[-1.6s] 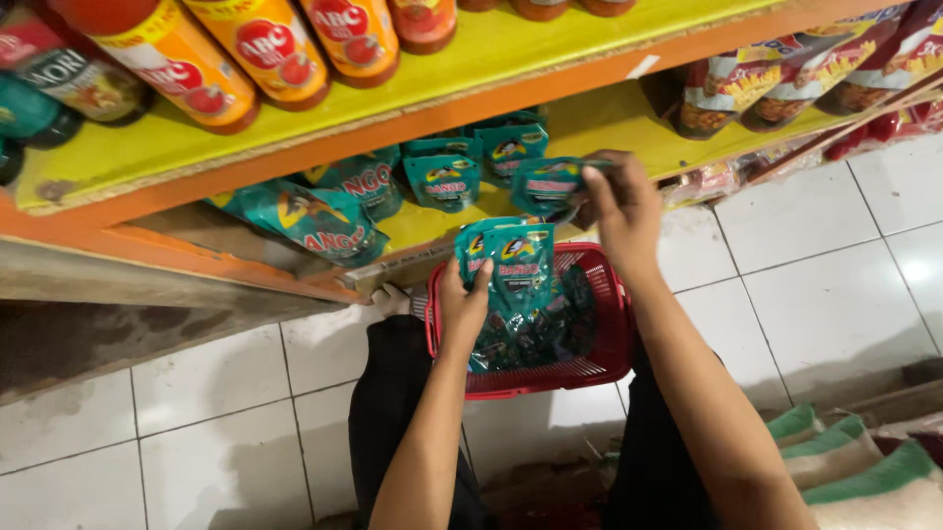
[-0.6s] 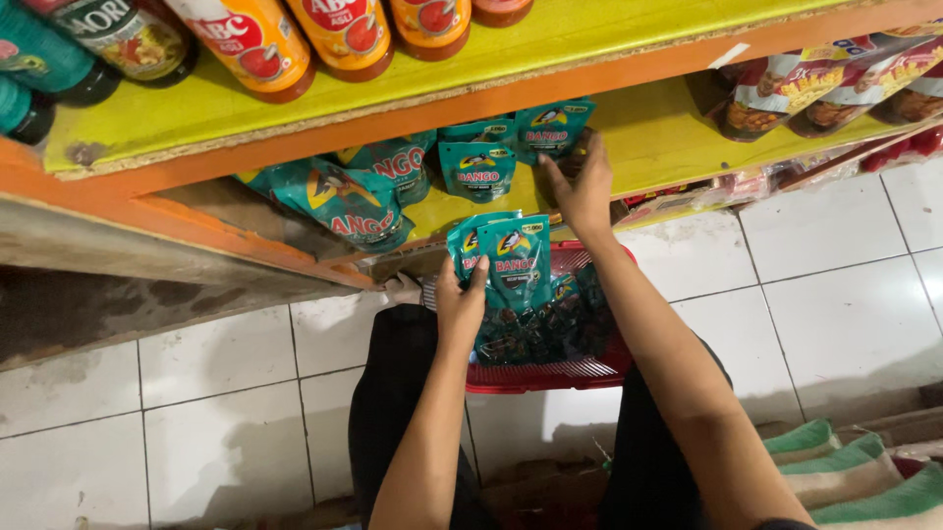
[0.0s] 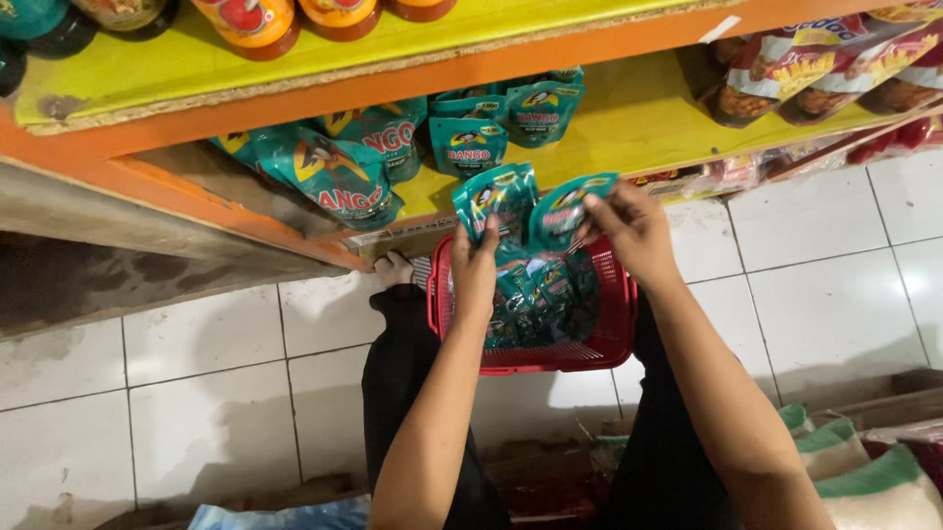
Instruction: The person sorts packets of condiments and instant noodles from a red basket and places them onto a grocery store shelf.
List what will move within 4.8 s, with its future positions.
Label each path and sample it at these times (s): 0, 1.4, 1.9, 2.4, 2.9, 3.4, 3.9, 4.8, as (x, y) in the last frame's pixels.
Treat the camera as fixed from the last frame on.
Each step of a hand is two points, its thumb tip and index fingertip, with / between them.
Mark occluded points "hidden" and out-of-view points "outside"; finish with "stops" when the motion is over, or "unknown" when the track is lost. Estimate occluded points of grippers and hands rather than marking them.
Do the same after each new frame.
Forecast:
small green Bango sauce pouch: (570, 211) (547, 122) stops
small green Bango sauce pouch: (498, 206) (497, 215) (512, 168) (516, 170) (592, 209) (587, 232) (567, 243) (476, 166)
small green Bango sauce pouch: hidden hidden (444, 230) (449, 229) (524, 218) (535, 227) (525, 243) (466, 256)
left hand: (492, 220)/(491, 210) (488, 225)/(487, 214) (432, 235)/(435, 219) (451, 227)/(426, 207) (544, 233)/(534, 226) (554, 233)/(545, 238) (540, 242)/(537, 250) (472, 249)/(471, 245)
right hand: (589, 198)/(585, 201) (533, 212)/(529, 215) (536, 176)/(540, 175) (527, 187)/(527, 193) (583, 214)/(580, 199) (587, 243)/(582, 208) (579, 250)/(561, 215) (495, 184)/(515, 179)

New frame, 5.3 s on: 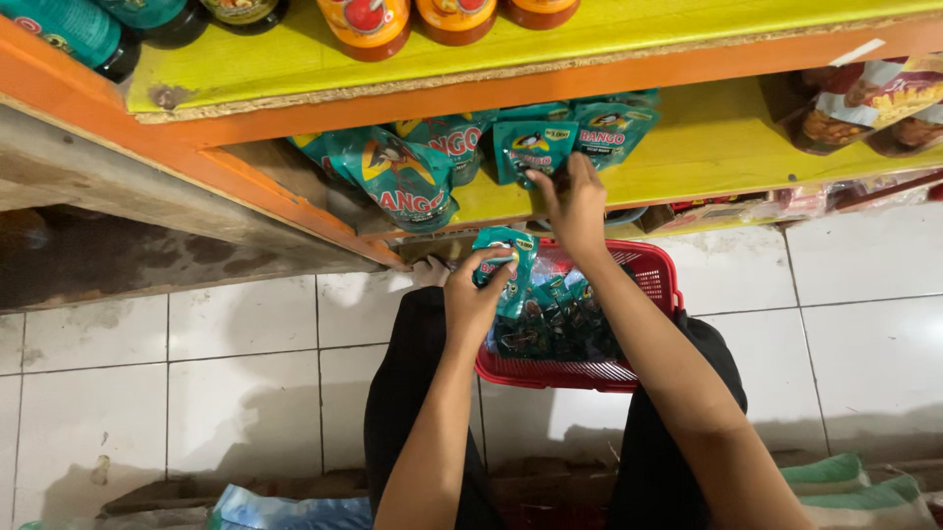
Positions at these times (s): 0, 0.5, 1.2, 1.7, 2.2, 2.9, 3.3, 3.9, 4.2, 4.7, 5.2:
small green Bango sauce pouch: (505, 266) (522, 249) (617, 162) (612, 150) (618, 171) (626, 219) (624, 273) (606, 265) (613, 257) (611, 240) (628, 170)
left hand: (515, 265)/(509, 253) (513, 239)/(515, 221) (571, 216)/(534, 162) (571, 215)/(541, 162) (573, 216)/(554, 180) (602, 228)/(596, 211) (606, 239)/(602, 231) (599, 240)/(597, 227) (605, 246)/(600, 243) (600, 234)/(597, 230) (562, 205)/(561, 181)
right hand: (531, 172)/(564, 176) (552, 188)/(578, 172) (635, 176)/(632, 176) (619, 170)/(625, 179) (626, 192)/(623, 200) (628, 247)/(623, 214) (624, 243)/(625, 240) (610, 260)/(608, 256) (614, 259)/(609, 255) (617, 254)/(610, 249) (633, 179)/(633, 175)

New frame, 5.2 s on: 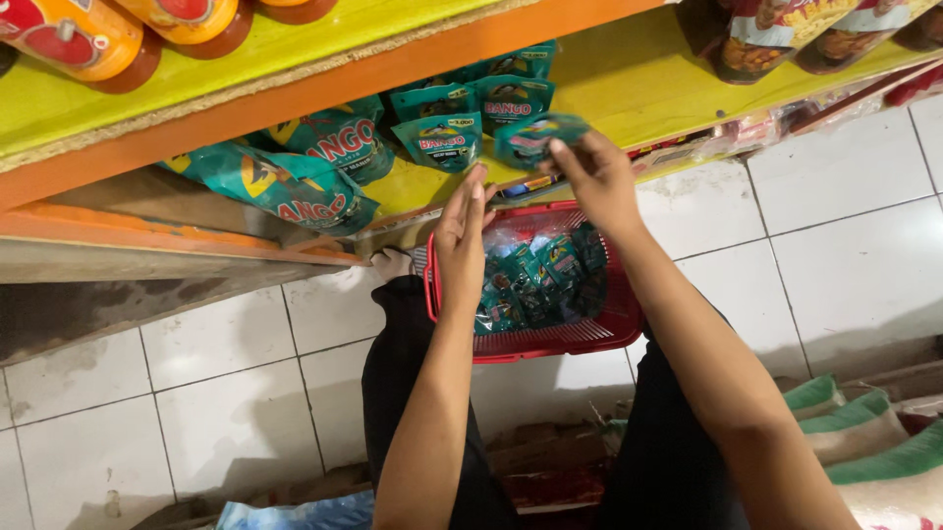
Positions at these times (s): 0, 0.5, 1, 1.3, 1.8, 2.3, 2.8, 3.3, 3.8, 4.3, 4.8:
small green Bango sauce pouch: (539, 143) (517, 134) stops
small green Bango sauce pouch: hidden hidden hidden hidden (503, 269) (517, 252) (594, 222) (608, 217) (570, 201) (561, 203) (605, 200)
left hand: (476, 191)/(477, 165) (500, 210)/(497, 187) (493, 267)/(496, 257) (495, 284)/(493, 271) (488, 284)/(487, 272) (516, 257)/(467, 219) (603, 287)/(585, 219) (576, 271)/(604, 203) (552, 217)/(554, 205) (550, 220)/(551, 210) (518, 216)/(523, 215)
right hand: (551, 150)/(551, 146) (572, 170)/(587, 149) (554, 267)/(561, 252) (497, 290)/(530, 265) (492, 282)/(497, 282) (528, 275)/(526, 272) (586, 246)/(590, 222) (635, 207)/(616, 205) (577, 249)/(605, 197) (584, 271)/(570, 211) (654, 203)/(630, 204)

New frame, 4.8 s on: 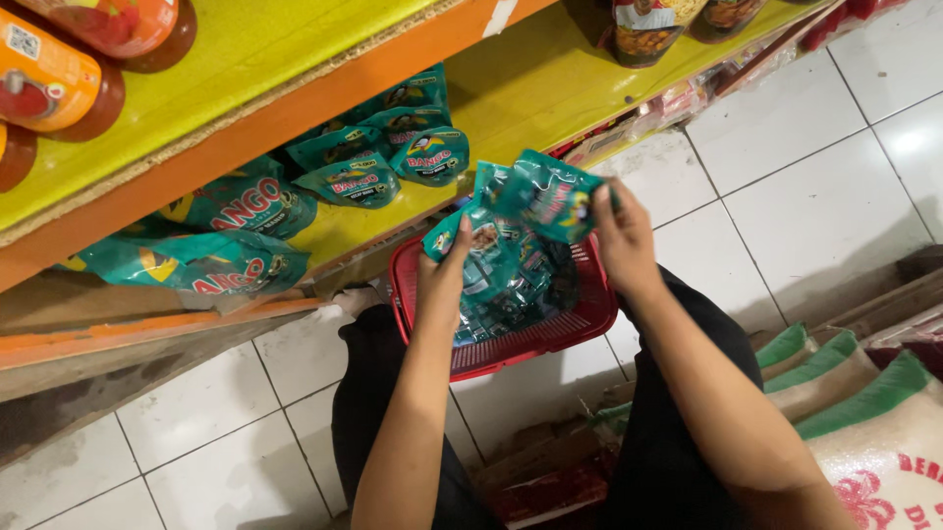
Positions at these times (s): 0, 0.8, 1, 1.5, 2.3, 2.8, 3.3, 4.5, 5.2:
small green Bango sauce pouch: (550, 196) (559, 226) (571, 217) (562, 226) (584, 199) (533, 106) (503, 83) (503, 83) hidden
small green Bango sauce pouch: (497, 221) (533, 227) (547, 227) (556, 223) (517, 214) (484, 214) (473, 211) (462, 109) (454, 74)
small green Bango sauce pouch: (466, 247) (494, 266) (501, 264) (503, 256) (495, 245) (486, 244) (486, 245) (499, 251) (499, 253)
left hand: (466, 225)/(473, 221) (508, 245)/(511, 238) (514, 244)/(520, 242) (514, 238)/(518, 235) (498, 221)/(506, 227) (492, 218)/(501, 227) (486, 216)/(496, 218) (492, 221)/(501, 225) (493, 224)/(507, 228)
right hand: (600, 192)/(577, 195) (575, 209)/(569, 206) (600, 197)/(577, 193) (568, 210)/(576, 211) (604, 195)/(597, 191) (528, 115)/(544, 89) (563, 132)/(585, 86) (526, 123)/(533, 116) (505, 119)/(534, 73)

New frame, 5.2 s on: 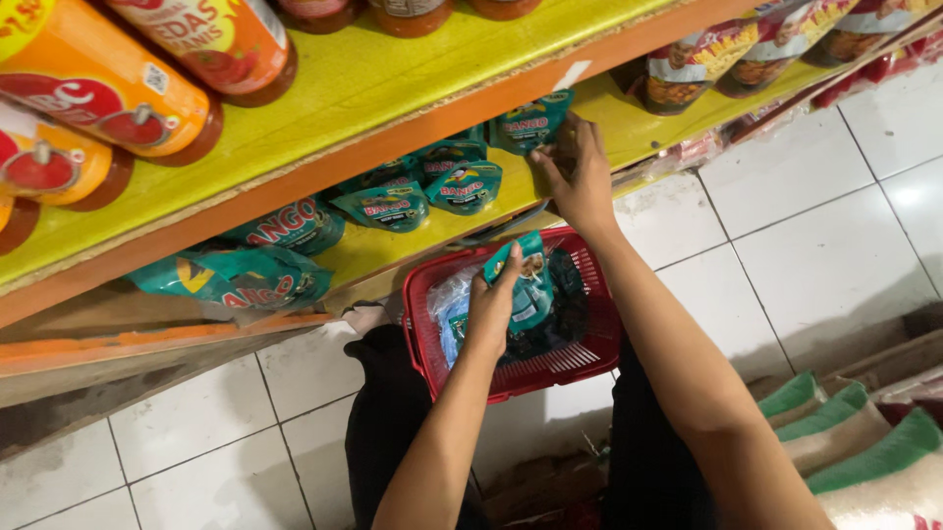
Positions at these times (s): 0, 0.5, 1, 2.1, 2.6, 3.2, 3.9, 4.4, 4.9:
small green Bango sauce pouch: (530, 124) (549, 106) stops
small green Bango sauce pouch: (520, 280) (523, 262) (550, 246) (539, 135) stops
bunch of green Bango sauce pouches: hidden hidden hidden hidden hidden (542, 284) (496, 281) (466, 286) (459, 282)
left hand: (515, 251)/(526, 255) (513, 242)/(525, 235) (541, 258)/(540, 241) (492, 230)/(528, 228) (490, 236)/(523, 237) (497, 299)/(497, 290) (489, 266)/(459, 264) (463, 270)/(455, 258) (454, 269)/(454, 264)
right hand: (533, 152)/(564, 111) (545, 258)/(551, 265) (541, 281)/(539, 236) (560, 163)/(566, 160) (601, 184)/(614, 163) (545, 303)/(554, 275) (519, 290)/(516, 283) (521, 274)/(534, 272) (498, 311)/(519, 277)

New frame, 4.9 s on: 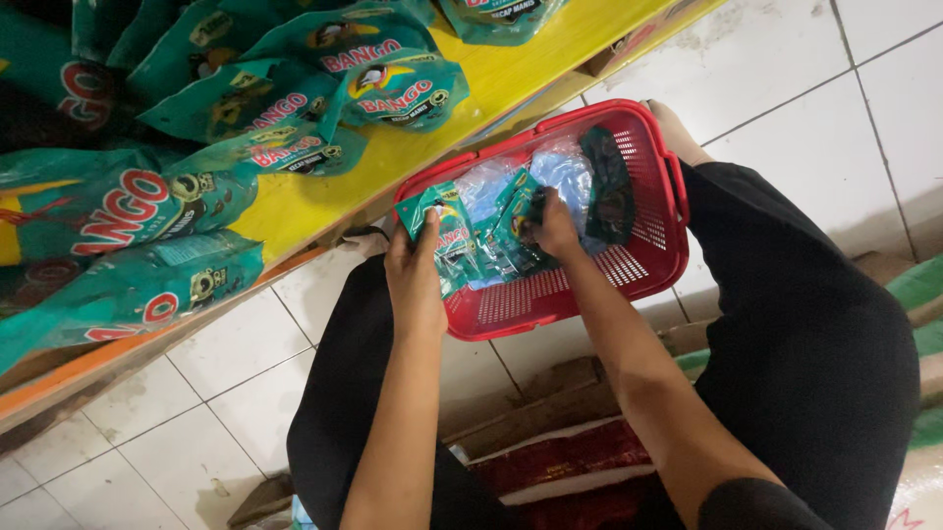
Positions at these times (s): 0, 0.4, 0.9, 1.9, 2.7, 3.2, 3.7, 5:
bunch of green Bango sauce pouches: (441, 231) (435, 235) (441, 233) (494, 208) (512, 224) (509, 204) (532, 221) (509, 223)
small green Bango sauce pouch: (520, 213) (511, 217) (563, 261) (565, 222) (588, 209) (584, 197) outside (530, 17)
left hand: (430, 217)/(434, 207) (426, 220)/(432, 212) (413, 223)/(418, 201) (482, 198)/(498, 184) (489, 194)/(505, 188) (491, 192)/(505, 178) (503, 196)/(515, 185) (476, 191)/(495, 180)
right hand: (524, 231)/(546, 187) (519, 233)/(542, 198) (563, 266)/(544, 249) (576, 193)/(575, 183) (618, 200)/(622, 153) (585, 210)/(583, 204) outside (499, 72)/(560, 19)

